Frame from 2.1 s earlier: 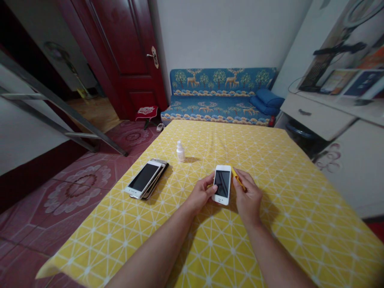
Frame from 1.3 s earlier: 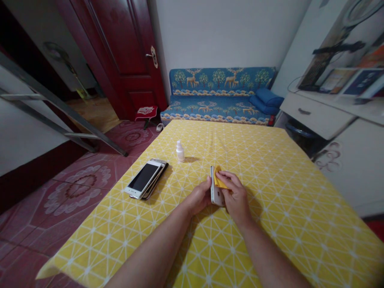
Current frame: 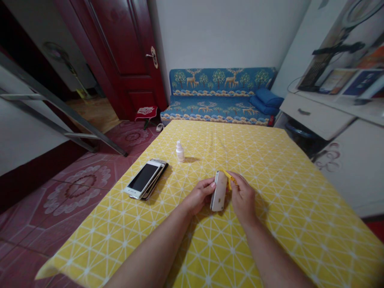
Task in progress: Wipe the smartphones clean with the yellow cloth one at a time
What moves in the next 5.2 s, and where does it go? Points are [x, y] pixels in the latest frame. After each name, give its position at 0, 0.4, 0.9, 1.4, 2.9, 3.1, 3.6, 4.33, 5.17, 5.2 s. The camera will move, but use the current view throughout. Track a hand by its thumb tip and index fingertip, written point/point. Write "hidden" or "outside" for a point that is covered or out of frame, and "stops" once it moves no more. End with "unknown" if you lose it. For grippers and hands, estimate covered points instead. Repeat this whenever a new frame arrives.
small white iPhone: [219, 191] [218, 191] [204, 174] [199, 172] [216, 190] [212, 187] [215, 192] [208, 172] [215, 182] [215, 182]
yellow cloth: [229, 179] [223, 176] [203, 192] [210, 184] [221, 177] [222, 175] [229, 179] hidden [223, 189] [223, 189]
left hand: [218, 184]/[225, 183] [216, 182]/[221, 184] [200, 171]/[210, 170] [195, 168]/[197, 163] [214, 179]/[216, 173] [213, 178]/[215, 176] [214, 180]/[217, 177] [203, 172]/[201, 167] [211, 180]/[211, 170] [211, 180]/[211, 170]
right hand: [233, 182]/[226, 170] [231, 184]/[221, 169] [214, 199]/[198, 192] [222, 192]/[207, 182] [227, 185]/[219, 172] [228, 185]/[221, 171] [230, 183]/[223, 177] [221, 186]/[217, 176] [223, 188]/[215, 189] [223, 188]/[215, 189]

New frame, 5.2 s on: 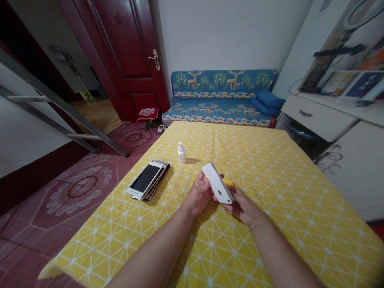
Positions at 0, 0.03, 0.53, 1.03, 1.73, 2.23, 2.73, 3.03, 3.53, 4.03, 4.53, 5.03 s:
small white iPhone: [217, 183] [217, 183] [238, 158] [253, 154] stops
right hand: [224, 189]/[216, 190] [225, 189]/[216, 191] [241, 167]/[244, 173] [259, 157]/[258, 159] [247, 159]/[257, 161] [247, 160]/[257, 161] [246, 160]/[257, 161] [249, 163]/[261, 157] [228, 183]/[225, 177] [228, 180]/[228, 173] [228, 184]/[226, 174] [228, 183]/[226, 174]

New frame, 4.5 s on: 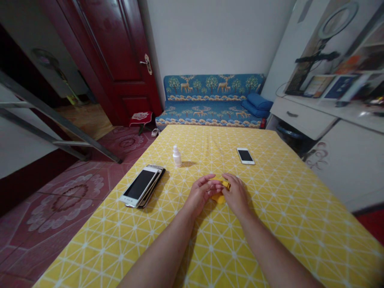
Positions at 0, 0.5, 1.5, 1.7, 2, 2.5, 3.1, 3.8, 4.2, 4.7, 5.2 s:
yellow cloth: [221, 191] [221, 191] [221, 191] [221, 191] [221, 191] [213, 191] [216, 189] [234, 184] [242, 181] [241, 178] [223, 181]
large white smartphone: [139, 185] [139, 185] [139, 185] [139, 185] [139, 185] [149, 174] [144, 178] [197, 179] [210, 182] [217, 188] [220, 194]
left hand: [215, 182]/[215, 176] [214, 182]/[213, 176] [213, 181]/[213, 179] [215, 182]/[215, 180] [213, 182]/[212, 179] [159, 172]/[156, 164] [147, 184]/[135, 168] [198, 174]/[194, 177] [203, 176]/[216, 176] [208, 181]/[225, 185] [212, 185]/[224, 182]
right hand: [225, 185]/[222, 175] [224, 185]/[222, 176] [235, 166]/[240, 159] [234, 166]/[238, 160] [230, 172]/[234, 165] [211, 195]/[212, 181] [218, 189]/[222, 184] [232, 180]/[234, 175] [241, 177]/[243, 176] [239, 177]/[242, 172] [229, 187]/[218, 175]

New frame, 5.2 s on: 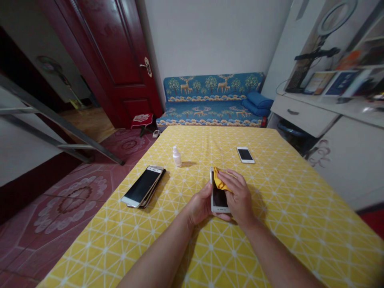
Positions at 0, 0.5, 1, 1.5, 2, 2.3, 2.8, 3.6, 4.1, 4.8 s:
yellow cloth: [220, 180] [221, 178] [225, 177] [229, 180] [217, 190] [211, 197] [208, 195] [205, 198] [210, 189] [215, 178]
large white smartphone: [219, 193] [220, 193] [223, 196] [224, 200] [220, 193] [216, 185] [212, 186] [213, 184] [207, 183] [210, 188]
left hand: [211, 185]/[223, 182] [213, 186]/[223, 180] [218, 190]/[227, 183] [222, 195]/[230, 186] [217, 188]/[225, 190] [202, 179]/[223, 196] [201, 178]/[221, 191] [204, 179]/[220, 192] [200, 176]/[215, 183] [203, 178]/[218, 185]
right hand: [228, 186]/[216, 174] [229, 184]/[219, 171] [235, 185]/[224, 171] [236, 187]/[226, 175] [226, 199]/[214, 188] [221, 204]/[209, 194] [221, 203]/[206, 193] [217, 205]/[202, 197] [222, 198]/[207, 189] [224, 189]/[212, 175]

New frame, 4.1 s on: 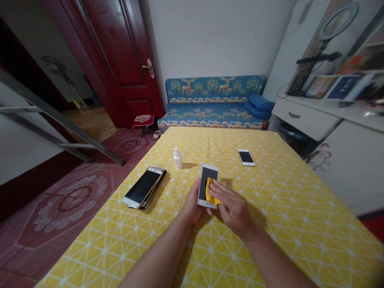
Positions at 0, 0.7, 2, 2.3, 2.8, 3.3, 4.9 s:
yellow cloth: [211, 191] [216, 180] [199, 194] [206, 185] [206, 183] [216, 178] [202, 195]
large white smartphone: [208, 185] [211, 190] [201, 180] [204, 183] [210, 191] [213, 200] hidden
left hand: [201, 178]/[216, 185] [204, 180]/[218, 187] [192, 176]/[208, 181] [197, 176]/[208, 180] [203, 178]/[218, 189] [210, 184]/[216, 193] unknown
right hand: [223, 200]/[208, 191] [225, 192]/[213, 177] [199, 215]/[191, 197] [211, 197]/[202, 186] [213, 195]/[203, 183] [224, 187]/[215, 177] [216, 205]/[205, 197]

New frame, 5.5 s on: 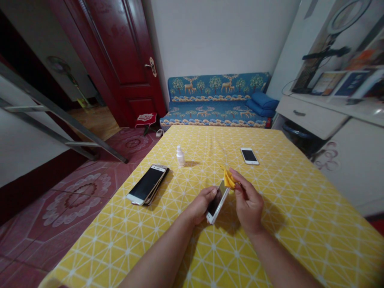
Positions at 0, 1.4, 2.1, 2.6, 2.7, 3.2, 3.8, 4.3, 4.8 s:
yellow cloth: [229, 178] [225, 175] [215, 176] [197, 200] [196, 200] [219, 177] [200, 197] [219, 177] [222, 180]
large white smartphone: [217, 201] [213, 196] [213, 197] [204, 182] [203, 182] [212, 193] [198, 181] [211, 192] [216, 194]
left hand: [220, 189]/[222, 195] [215, 183]/[224, 189] [211, 181]/[219, 186] [198, 177]/[212, 176] [197, 176]/[211, 175] [207, 182]/[218, 182] [195, 178]/[206, 171] [207, 182]/[215, 182] [209, 183]/[225, 190]
right hand: [237, 186]/[232, 175] [231, 184]/[229, 171] [226, 191]/[215, 177] [210, 207]/[194, 204] [208, 208]/[193, 206] [231, 188]/[217, 176] [213, 203]/[199, 197] [233, 188]/[220, 176] [235, 188]/[222, 179]

